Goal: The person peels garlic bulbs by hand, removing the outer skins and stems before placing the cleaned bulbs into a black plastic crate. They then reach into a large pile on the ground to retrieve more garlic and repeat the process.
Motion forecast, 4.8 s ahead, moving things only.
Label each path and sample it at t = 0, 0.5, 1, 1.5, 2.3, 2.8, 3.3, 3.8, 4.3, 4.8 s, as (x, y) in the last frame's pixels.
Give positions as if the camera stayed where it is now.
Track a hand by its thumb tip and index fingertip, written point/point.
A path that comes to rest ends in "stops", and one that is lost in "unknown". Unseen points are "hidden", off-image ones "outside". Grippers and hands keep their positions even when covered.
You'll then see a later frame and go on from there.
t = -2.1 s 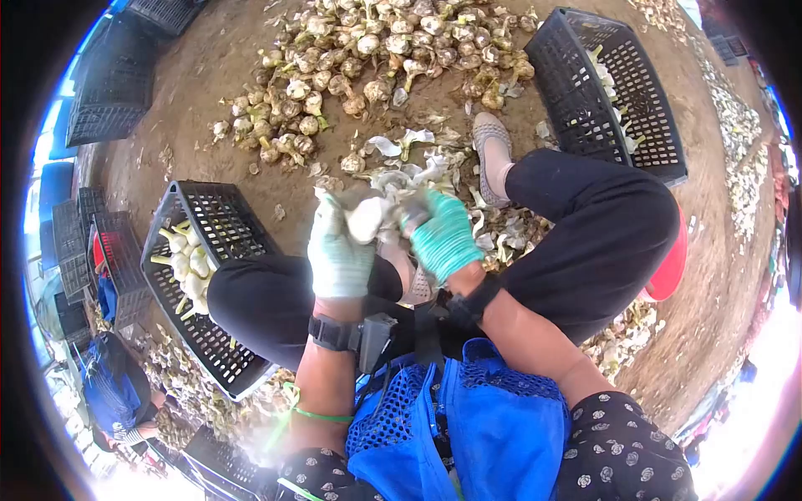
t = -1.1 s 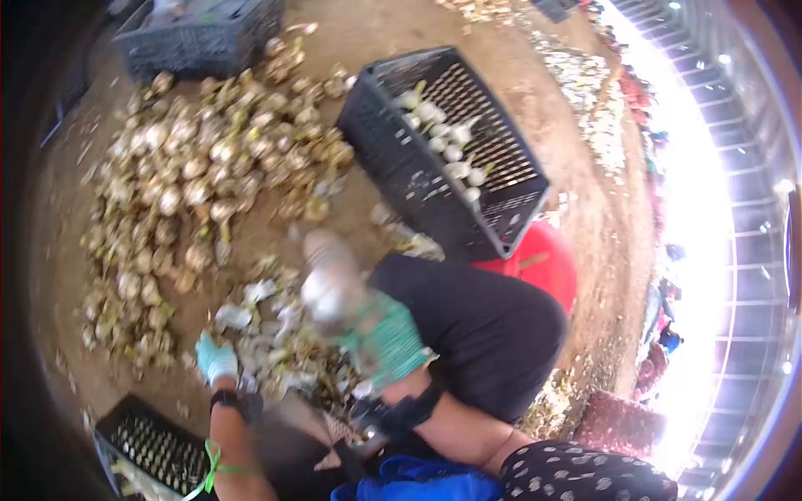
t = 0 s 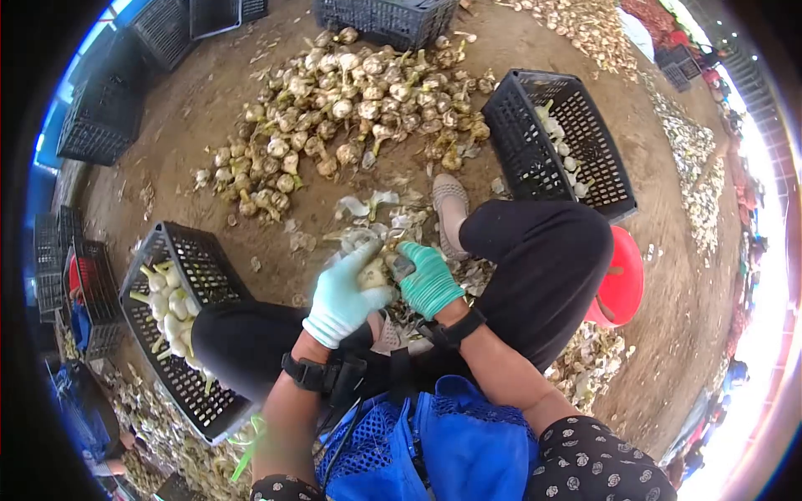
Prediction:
garlic bulb: (373, 272) (368, 266) (363, 263) (362, 290) (360, 278) (328, 275) (332, 274) (340, 280) (307, 269) (326, 252)
left hand: (385, 291)/(373, 244) (355, 268)/(361, 244) (352, 266)/(351, 243) (360, 300)/(358, 265) (362, 288)/(363, 254) (330, 263)/(339, 240) (301, 248)/(323, 252) (314, 254)/(332, 270) (281, 239)/(307, 236) (297, 229)/(330, 223)
right hand: (394, 268)/(393, 249) (401, 268)/(401, 259) (406, 273)/(400, 261) (427, 266)/(426, 259) (383, 283)/(390, 259) (412, 260)/(409, 241) (351, 273)/(351, 252) (368, 271)/(365, 265) (374, 294)/(360, 273) (350, 271)/(352, 243)

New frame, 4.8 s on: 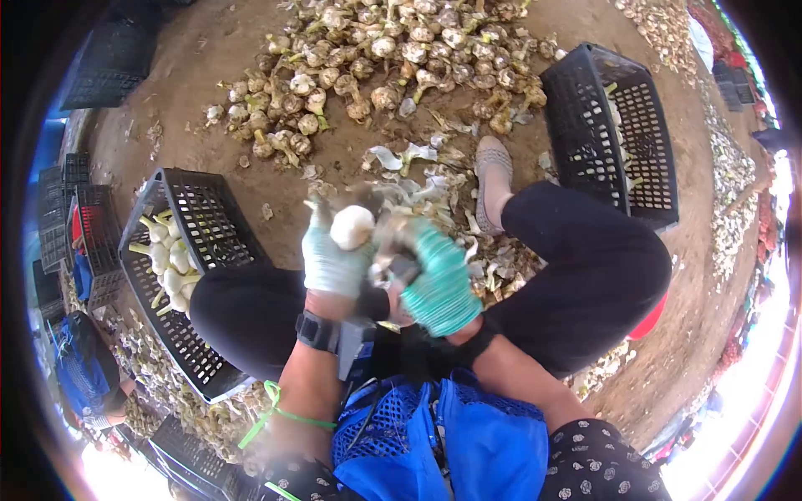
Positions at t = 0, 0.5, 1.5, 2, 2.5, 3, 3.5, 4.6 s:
garlic bulb: (352, 227) (635, 100) hidden hidden hidden hidden hidden hidden
garlic bulb: hidden (269, 143) (421, 199) (412, 256) (387, 243) (378, 245) (380, 281) (364, 256)
left hand: (318, 195)/(360, 189) (282, 140)/(272, 148) (429, 224)/(420, 166) (417, 285)/(422, 210) (377, 250)/(384, 218) (376, 253)/(368, 215) (374, 294)/(386, 233) (336, 220)/(358, 219)
right hand: (382, 263)/(389, 228) (599, 143)/(576, 120) (431, 187)/(434, 180) (429, 241)/(429, 221) (425, 251)/(426, 234) (426, 266)/(422, 240) (460, 231)/(450, 206) (379, 272)/(383, 257)

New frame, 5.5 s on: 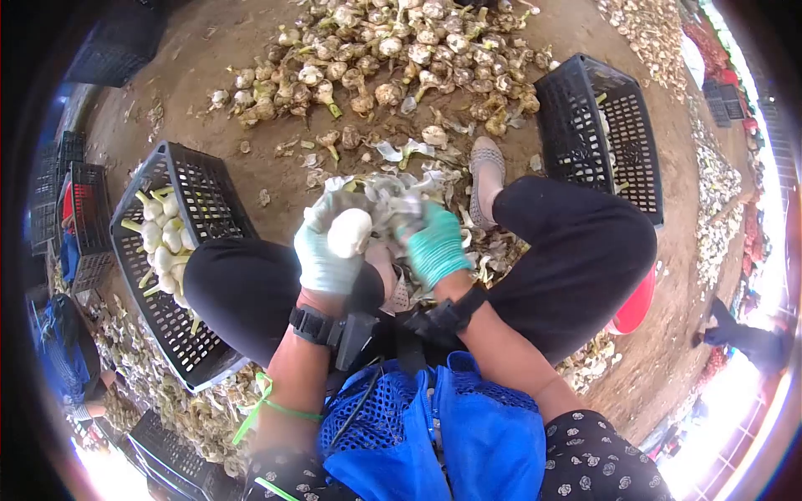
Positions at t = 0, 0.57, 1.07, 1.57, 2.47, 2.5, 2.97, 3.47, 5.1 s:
garlic bulb: (350, 233) (173, 204) hidden hidden hidden hidden hidden hidden hidden
garlic bulb: (350, 138) (350, 138) (352, 125) (395, 197) (387, 228) (389, 226) (378, 218) (390, 238) (340, 225)
left hand: (323, 200)/(339, 196) (181, 169)/(208, 141) (358, 143)/(361, 123) (405, 210)/(397, 169) (365, 208)/(394, 201) (368, 212)/(395, 202) (359, 206)/(376, 192) (414, 265)/(400, 206) (312, 187)/(344, 193)
right hand: (400, 220)/(408, 214) (400, 228)/(392, 218) (406, 200)/(397, 184) (414, 189)/(419, 186) (429, 230)/(427, 221) (432, 230)/(430, 223) (422, 246)/(415, 227) (443, 208)/(437, 194) (431, 227)/(429, 216)

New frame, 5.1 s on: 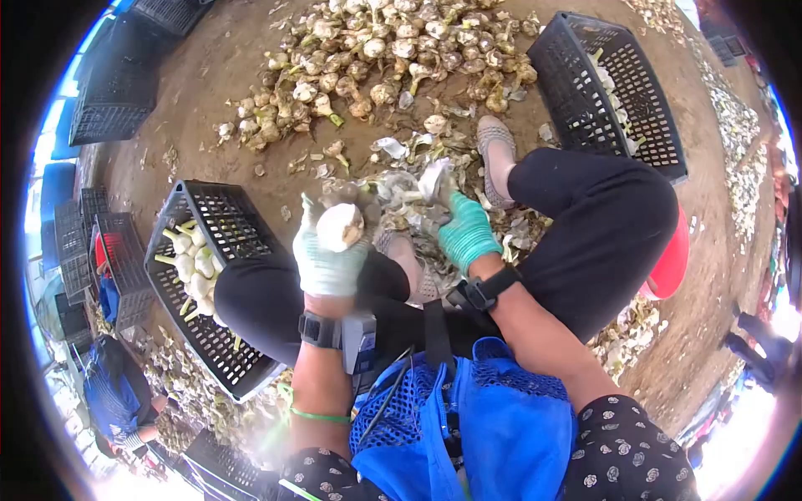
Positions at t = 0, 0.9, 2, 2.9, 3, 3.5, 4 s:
garlic bulb: (340, 227) (171, 268) hidden hidden hidden hidden hidden
garlic bulb: (436, 124) (436, 124) (426, 179) (378, 251) (368, 253) (377, 233) (347, 189)
left hand: (307, 197)/(337, 197) (172, 251)/(162, 225) (441, 178)/(434, 138) (388, 281)/(366, 228) (378, 283)/(356, 234) (361, 271)/(328, 230) (247, 253)/(271, 250)
right hand: (437, 214)/(434, 204) (400, 231)/(398, 223) (445, 161)/(445, 156) (397, 249)/(406, 236) (404, 248)/(403, 240) (375, 252)/(371, 246) (326, 244)/(317, 217)

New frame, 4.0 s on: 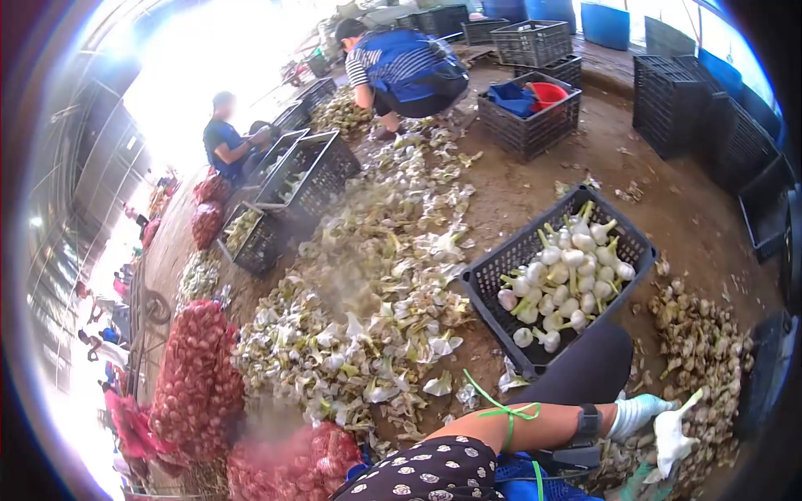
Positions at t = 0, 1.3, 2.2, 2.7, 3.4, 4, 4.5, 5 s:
garlic bulb: (670, 435) (670, 448) (670, 448) (675, 454) (668, 458) (656, 427) (669, 388) (657, 291)
left hand: (679, 402)/(678, 419) (689, 425)/(681, 430) (683, 400)/(681, 422) (686, 410)/(676, 432) (680, 431)/(665, 437) (652, 431)/(656, 412) (656, 396)/(658, 387) (652, 290)/(665, 285)
right hand: (658, 435)/(665, 422) (655, 448)/(660, 439) (668, 469)/(668, 462) (660, 462)/(664, 460) (645, 465)/(655, 460) (661, 458)/(678, 446) (646, 443)/(659, 438) (656, 440)/(657, 432)

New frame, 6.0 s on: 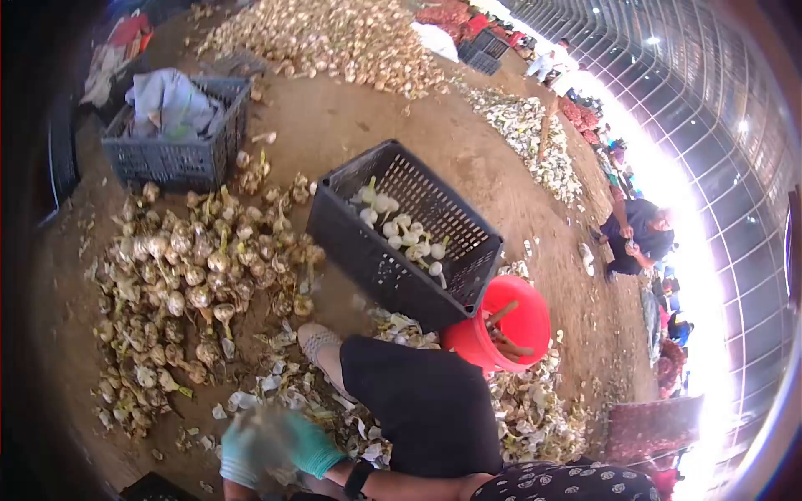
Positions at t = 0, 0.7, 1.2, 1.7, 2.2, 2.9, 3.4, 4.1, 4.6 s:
garlic bulb: (267, 441) (297, 500) outside outside outside outside outside outside outside
left hand: (252, 426)/(247, 409) outside/(314, 500) outside outside outside outside outside outside outside
right hand: (281, 430)/(282, 412) (308, 487)/(290, 469) (302, 493)/(290, 479) outside outside outside outside outside/(323, 499) outside

